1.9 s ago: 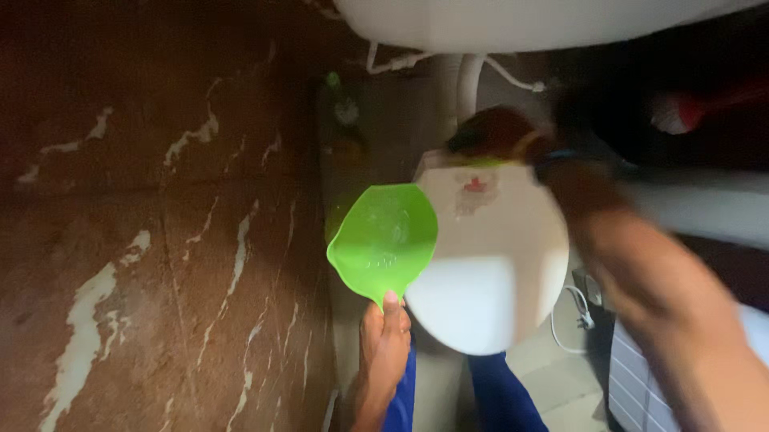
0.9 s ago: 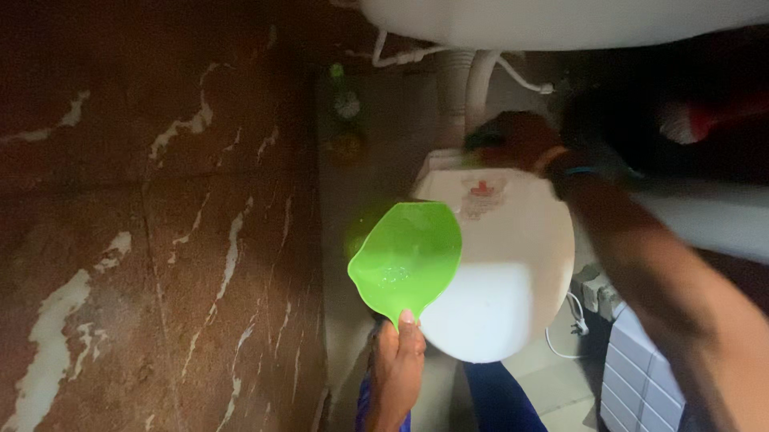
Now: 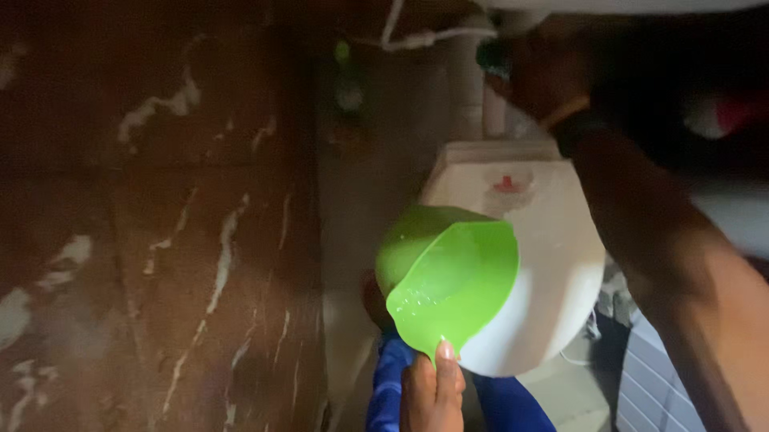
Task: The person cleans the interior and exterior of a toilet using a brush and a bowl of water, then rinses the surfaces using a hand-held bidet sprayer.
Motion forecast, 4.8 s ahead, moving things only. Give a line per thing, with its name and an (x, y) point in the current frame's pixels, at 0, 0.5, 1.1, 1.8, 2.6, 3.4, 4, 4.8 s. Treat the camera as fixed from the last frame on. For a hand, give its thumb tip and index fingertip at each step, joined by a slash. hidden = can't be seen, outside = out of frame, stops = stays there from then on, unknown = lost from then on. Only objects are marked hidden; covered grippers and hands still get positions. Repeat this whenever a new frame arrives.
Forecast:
green plastic water scoop: (449, 282) (465, 276) (489, 240) (501, 242) (476, 213) (504, 263) (513, 367) outside
green scrub brush: (491, 56) (511, 121) (538, 119) (529, 110) hidden (515, 274) (658, 374) outside
left hand: (445, 340)/(458, 358) (452, 338)/(466, 356) (502, 304)/(521, 317) (510, 293)/(526, 297) (494, 276)/(511, 293) (491, 340)/(487, 353) outside outside
right hand: (490, 83)/(506, 64) (497, 130)/(496, 109) (513, 122)/(514, 108) (495, 65)/(500, 55) (468, 148)/(475, 133) (513, 214)/(489, 210) (637, 295)/(594, 269) outside

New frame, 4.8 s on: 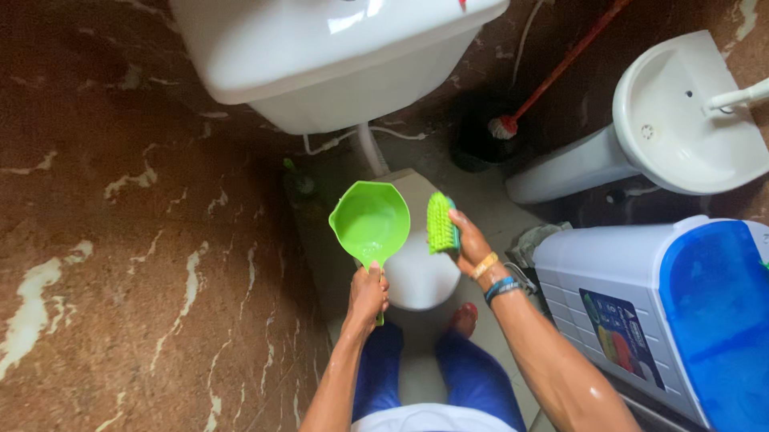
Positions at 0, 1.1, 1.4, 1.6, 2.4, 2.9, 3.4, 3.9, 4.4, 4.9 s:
green plastic water scoop: (371, 223) (443, 288) (401, 257) (352, 193) (237, 1) outside outside outside stops
green scrub brush: (442, 224) (513, 278) (482, 256) (452, 206) outside outside outside outside stops
left hand: (375, 260)/(384, 274) (423, 324)/(429, 346) (390, 302)/(396, 325) (357, 254)/(369, 272) (270, 66)/(288, 82) (280, 39)/(299, 56) (276, 36)/(296, 52) (213, 57)/(274, 68) (320, 173)/(335, 179) (392, 190)/(398, 191)
right hand: (451, 209)/(438, 205) (528, 287)/(517, 295) (488, 278)/(474, 282) (454, 236)/(445, 226) (338, 39)/(336, 27) (363, 16)/outside (363, 28)/outside (393, 66)/(382, 17) (463, 148)/(455, 125) (527, 150)/(519, 132)

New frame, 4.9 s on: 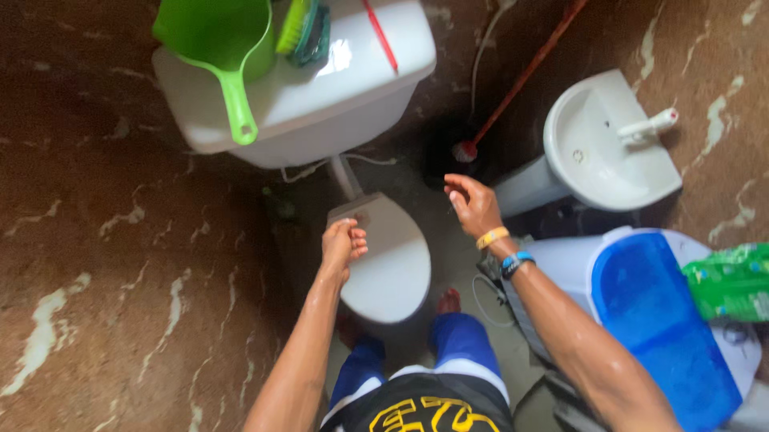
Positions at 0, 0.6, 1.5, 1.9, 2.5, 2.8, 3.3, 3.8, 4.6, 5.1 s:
white and green bidet sprayer: (499, 4) (499, 4) (499, 4) (499, 4) (499, 4) outside outside (565, 25) (445, 212) (443, 214)
left hand: (349, 222)/(356, 222) (403, 235)/(406, 233) (348, 272)/(352, 271) (354, 266)/(355, 262) (434, 226)/(432, 222) (464, 215)/(460, 213) (459, 224)/(456, 222) (452, 217)/(449, 213) (392, 195)/(404, 191) (417, 191)/(417, 189)
right hand: (454, 192)/(448, 176) (478, 185)/(469, 180) (423, 218)/(414, 214) (415, 224)/(408, 220) (526, 28)/(537, 14) (521, 25)/(527, 28) outside (523, 70)/(537, 60) (455, 232)/(451, 216) (449, 232)/(444, 222)

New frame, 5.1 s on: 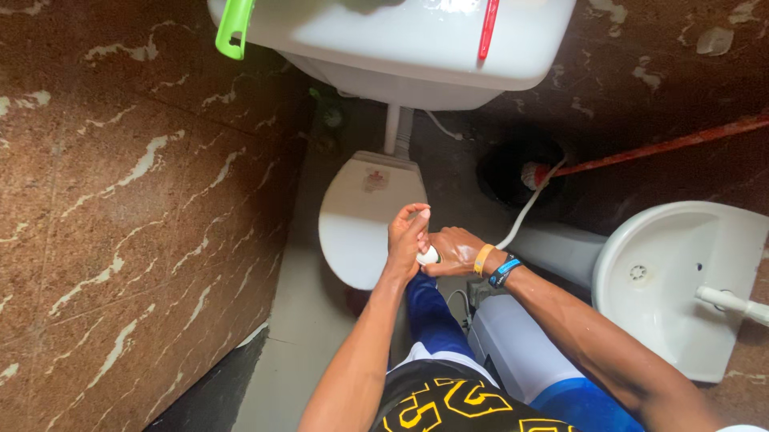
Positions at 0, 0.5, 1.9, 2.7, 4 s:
white and green bidet sprayer: (428, 256) (424, 254) (393, 279) (391, 265) (417, 249)
left hand: (424, 211)/(426, 207) (404, 200)/(412, 199) (385, 213)/(393, 213) (363, 201)/(366, 195) (418, 207)/(422, 203)
right hand: (427, 269)/(431, 255) (428, 271)/(434, 255) (399, 290)/(408, 276) (394, 280)/(400, 269) (414, 261)/(430, 257)

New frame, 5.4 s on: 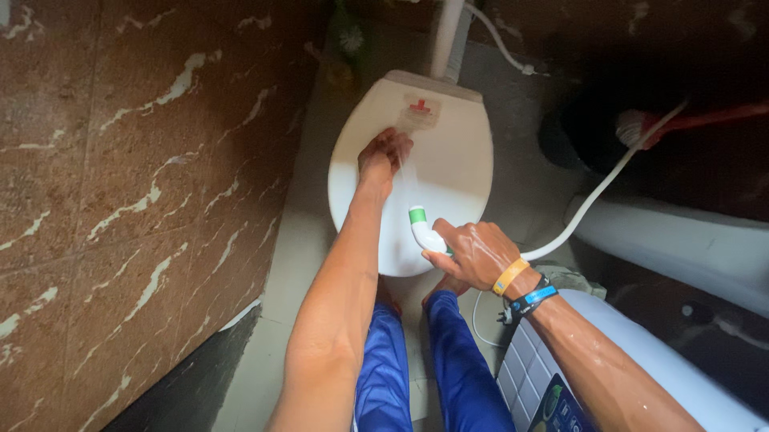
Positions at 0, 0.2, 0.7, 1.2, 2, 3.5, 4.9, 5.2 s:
white and green bidet sprayer: (427, 235) (420, 236) (412, 261) (410, 274) (431, 294) (476, 247) (443, 257) (433, 234)
left hand: (385, 140)/(394, 132) (382, 142)/(390, 132) (385, 133)/(394, 125) (384, 185)/(399, 186) (394, 241)/(402, 235) (448, 255)/(493, 242) (423, 264)/(460, 240) (420, 245)/(451, 228)
right hand: (426, 254)/(443, 238) (421, 254)/(437, 236) (417, 279)/(431, 259) (415, 289)/(423, 266) (436, 310)/(443, 289) (506, 179)/(487, 195) (423, 217)/(428, 210) (430, 256)/(436, 231)

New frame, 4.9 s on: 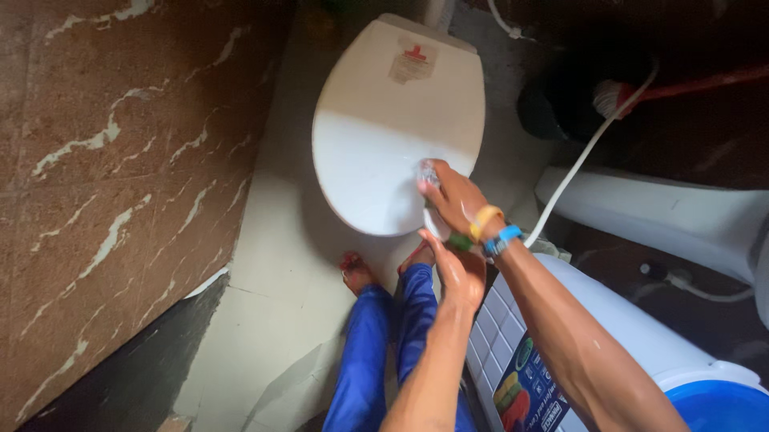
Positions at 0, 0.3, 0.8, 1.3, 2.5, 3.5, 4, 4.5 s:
white and green bidet sprayer: (440, 227) (434, 201) (474, 167) (488, 150) (498, 49) (466, 75) (481, 82) (566, 56)
left hand: (419, 233)/(457, 211) (416, 213)/(449, 199) (462, 156)/(499, 146) (453, 94)/(465, 96) outside (440, 34)/(432, 31) (461, 38)/(457, 48) outside
right hand: (426, 182)/(429, 176) (435, 221)/(441, 196) (475, 199)/(489, 164) (481, 167)/(492, 159) (488, 67)/(502, 54) (466, 83)/(468, 87) (478, 97)/(487, 84) (540, 80)/(562, 60)

